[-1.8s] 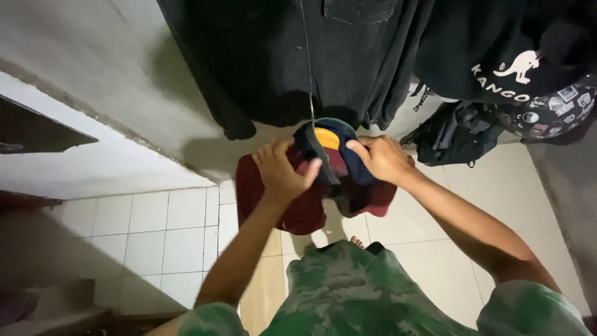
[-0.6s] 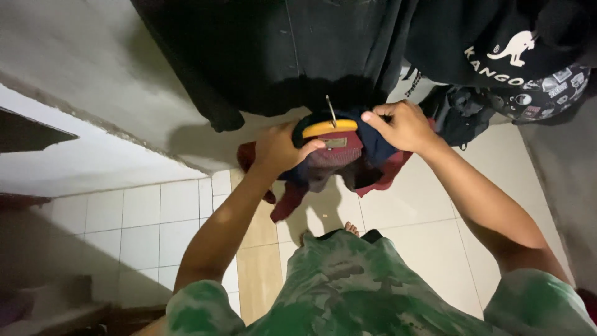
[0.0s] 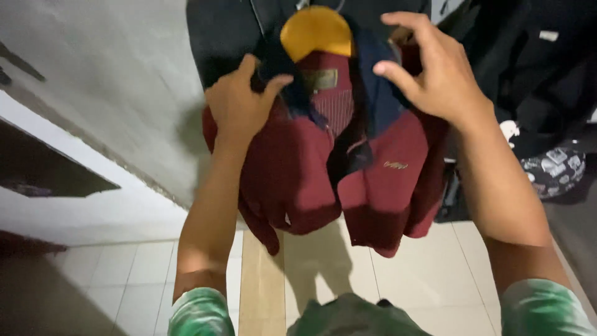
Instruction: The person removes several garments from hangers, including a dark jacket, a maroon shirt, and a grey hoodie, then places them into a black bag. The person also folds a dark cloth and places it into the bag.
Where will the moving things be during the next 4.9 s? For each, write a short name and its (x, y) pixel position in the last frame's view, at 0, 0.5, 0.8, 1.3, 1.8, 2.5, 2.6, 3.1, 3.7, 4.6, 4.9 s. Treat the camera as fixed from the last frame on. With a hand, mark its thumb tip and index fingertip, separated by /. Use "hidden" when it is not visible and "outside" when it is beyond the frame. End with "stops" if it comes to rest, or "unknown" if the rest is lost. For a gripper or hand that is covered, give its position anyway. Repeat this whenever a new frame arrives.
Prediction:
maroon jacket on a hanger: (326, 145) (325, 76) (321, 98) (325, 124) (328, 145) (320, 158) stops
left hand: (291, 80)/(258, 75) outside (292, 135)/(285, 140) (325, 197)/(317, 193) (328, 224)/(322, 217) (329, 229)/(326, 222) (330, 231)/(327, 224) (328, 232)/(319, 218) (326, 234)/(311, 215) (329, 240)/(312, 220) (325, 236)/(308, 214)
right hand: (376, 70)/(384, 29) outside (362, 136)/(360, 142) (339, 195)/(339, 193) (345, 230)/(375, 216) (343, 232)/(345, 229) (339, 233)/(344, 233) (344, 232)/(356, 234) (345, 233)/(361, 240) stops

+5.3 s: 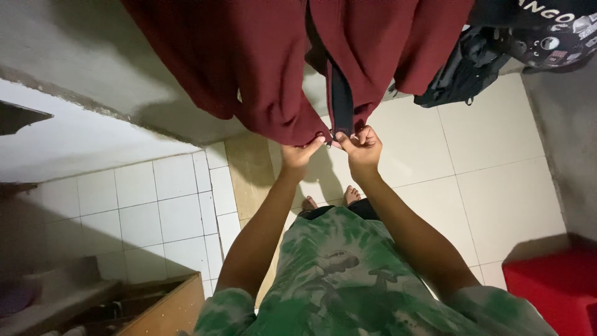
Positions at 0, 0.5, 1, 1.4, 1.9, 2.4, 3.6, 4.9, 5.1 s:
maroon jacket on a hanger: (298, 39) (297, 41) (299, 41) (299, 42) (300, 42) (301, 43) (300, 30) outside outside
left hand: (322, 145)/(299, 122) (319, 136)/(290, 115) (321, 144)/(296, 120) (326, 139)/(310, 126) (328, 142)/(313, 122) (327, 145)/(303, 128) (326, 142)/(318, 136) (309, 123)/(297, 113) outside
right hand: (339, 134)/(359, 143) (338, 134)/(358, 143) (338, 134)/(360, 143) (341, 135)/(363, 144) (332, 134)/(346, 134) (327, 139)/(335, 139) (321, 140)/(328, 134) unknown

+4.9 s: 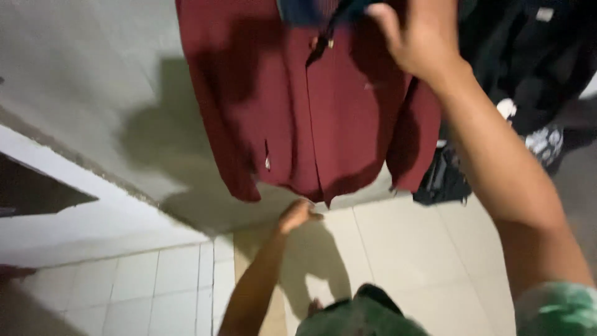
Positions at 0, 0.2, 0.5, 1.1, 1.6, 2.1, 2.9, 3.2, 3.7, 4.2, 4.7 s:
maroon jacket on a hanger: (312, 98) (309, 98) (301, 97) (294, 102) stops
grey Raiders hoodie on a hanger: hidden hidden outside outside outside (478, 2) (467, 78) (505, 168) (549, 281) outside outside
left hand: (323, 211)/(312, 202) (260, 91)/(247, 87) outside outside outside outside outside (510, 26)/outside (578, 229)/(580, 203) outside outside/(587, 259)

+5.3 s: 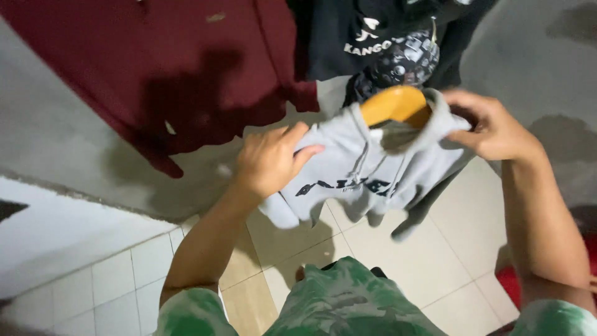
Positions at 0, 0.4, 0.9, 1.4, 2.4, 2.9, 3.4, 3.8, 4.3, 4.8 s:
grey Raiders hoodie on a hanger: (354, 182) (300, 190) (265, 173) (273, 180) (196, 129) (149, 18) (152, 22) (169, 41) (179, 47) (179, 51)
left hand: (323, 152)/(295, 145) (290, 155)/(276, 142) (244, 155)/(232, 150) (192, 160)/(180, 161) (107, 71)/(82, 57) outside outside (78, 103)/(68, 101) (110, 131)/(90, 133) (299, 45)/(288, 28)
right hand: (447, 131)/(442, 103) (311, 141)/(328, 134) (321, 148)/(333, 119) (309, 110)/(333, 104) (219, 27)/outside outside unknown

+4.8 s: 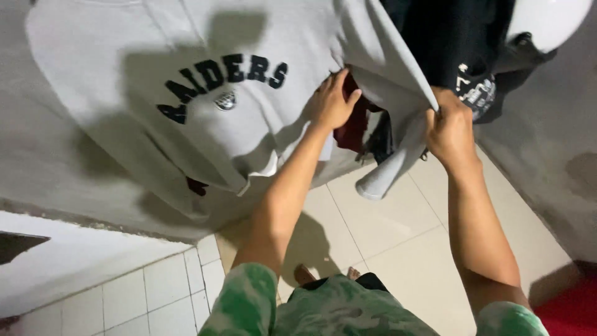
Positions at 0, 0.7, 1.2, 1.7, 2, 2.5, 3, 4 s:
grey Raiders hoodie on a hanger: (229, 93) (229, 97) (235, 99) (216, 101) (206, 105) (223, 98) stops
black Kangol tote bag: (448, 51) (448, 51) (448, 51) (448, 51) (448, 51) (448, 51) (448, 51) outside
left hand: (358, 92)/(345, 72) (291, 152)/(282, 148) (149, 178)/(131, 178) (184, 223)/(181, 228) (224, 217)/(221, 213) (186, 183)/(157, 178) (304, 161)/(303, 159) outside
right hand: (428, 109)/(424, 99) (325, 103)/(346, 79) (233, 158)/(231, 153) (158, 152)/(156, 147) (172, 137)/(157, 130) (237, 156)/(237, 141) (380, 102)/(380, 106) outside

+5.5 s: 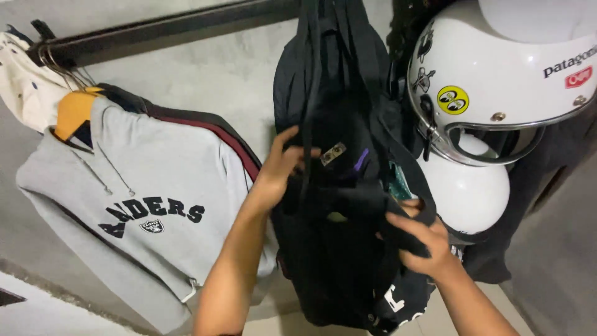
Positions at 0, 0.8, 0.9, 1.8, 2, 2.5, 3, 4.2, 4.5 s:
black Kangol tote bag: (354, 257) (372, 242) (391, 280) outside outside outside outside outside outside
left hand: (298, 150)/(299, 128) (282, 178)/(281, 141) (276, 232)/(276, 215) outside outside outside outside outside outside
right hand: (391, 236)/(390, 217) (415, 224)/(430, 207) (415, 236)/(425, 222) outside outside outside outside outside outside

